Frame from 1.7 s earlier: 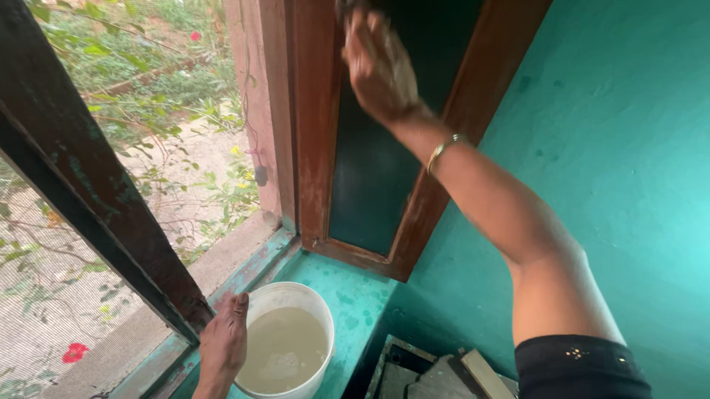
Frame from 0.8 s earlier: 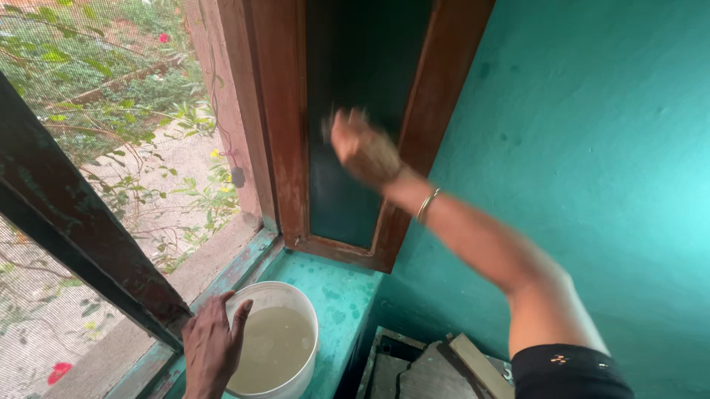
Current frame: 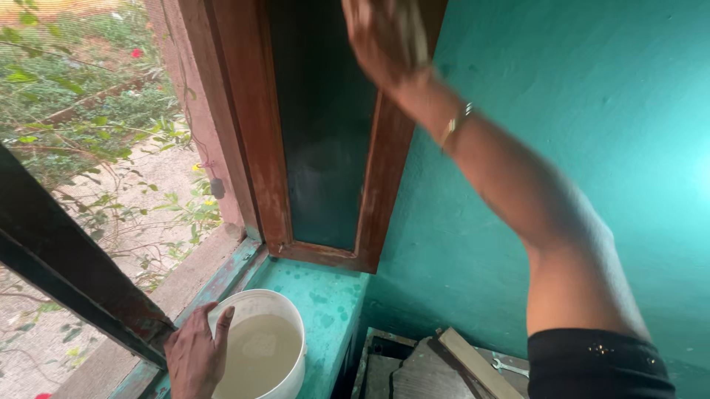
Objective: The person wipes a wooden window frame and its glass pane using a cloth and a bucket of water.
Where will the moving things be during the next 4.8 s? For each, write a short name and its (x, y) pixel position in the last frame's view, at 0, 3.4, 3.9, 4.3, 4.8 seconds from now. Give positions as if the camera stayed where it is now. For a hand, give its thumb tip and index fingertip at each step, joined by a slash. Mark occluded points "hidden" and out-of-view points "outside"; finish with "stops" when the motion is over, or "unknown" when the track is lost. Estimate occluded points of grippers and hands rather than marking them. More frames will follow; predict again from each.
small grey cloth: hidden hidden (340, 43) (316, 117) (294, 187)
right hand: (364, 47)/(362, 21) (335, 36)/outside (324, 103)/(343, 57) unknown

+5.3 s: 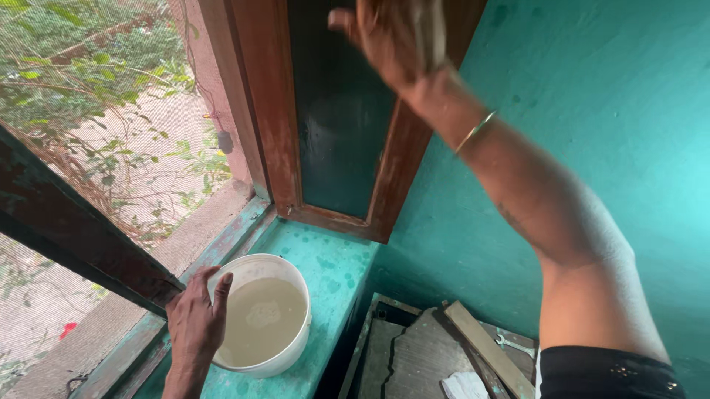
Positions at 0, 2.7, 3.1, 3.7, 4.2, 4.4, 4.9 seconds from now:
small grey cloth: hidden (325, 36) (314, 204) (295, 139) (279, 162) (245, 106) (249, 83)

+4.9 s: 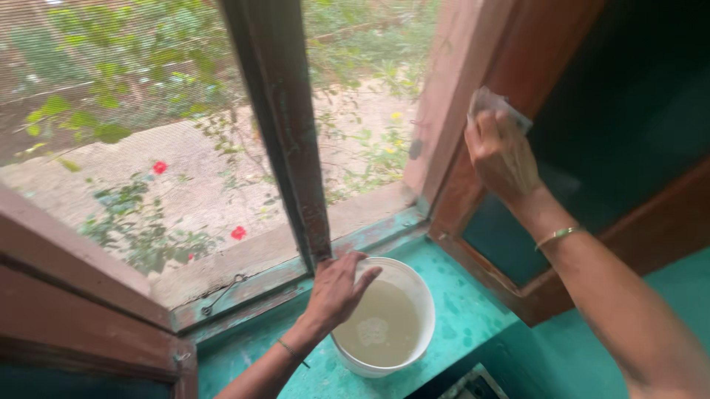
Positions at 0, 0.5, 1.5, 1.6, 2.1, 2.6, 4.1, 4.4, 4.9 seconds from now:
small grey cloth: (495, 110) (480, 144) (454, 227) (463, 239) (429, 232) (484, 289) (549, 300) (516, 317) (466, 259)
right hand: (476, 135)/(475, 130) (467, 170)/(469, 164) (443, 238)/(441, 226) (450, 247)/(448, 235) (427, 257)/(422, 237) (467, 302)/(473, 282) (527, 304)/(530, 291) (497, 318)/(502, 305) (448, 266)/(465, 249)

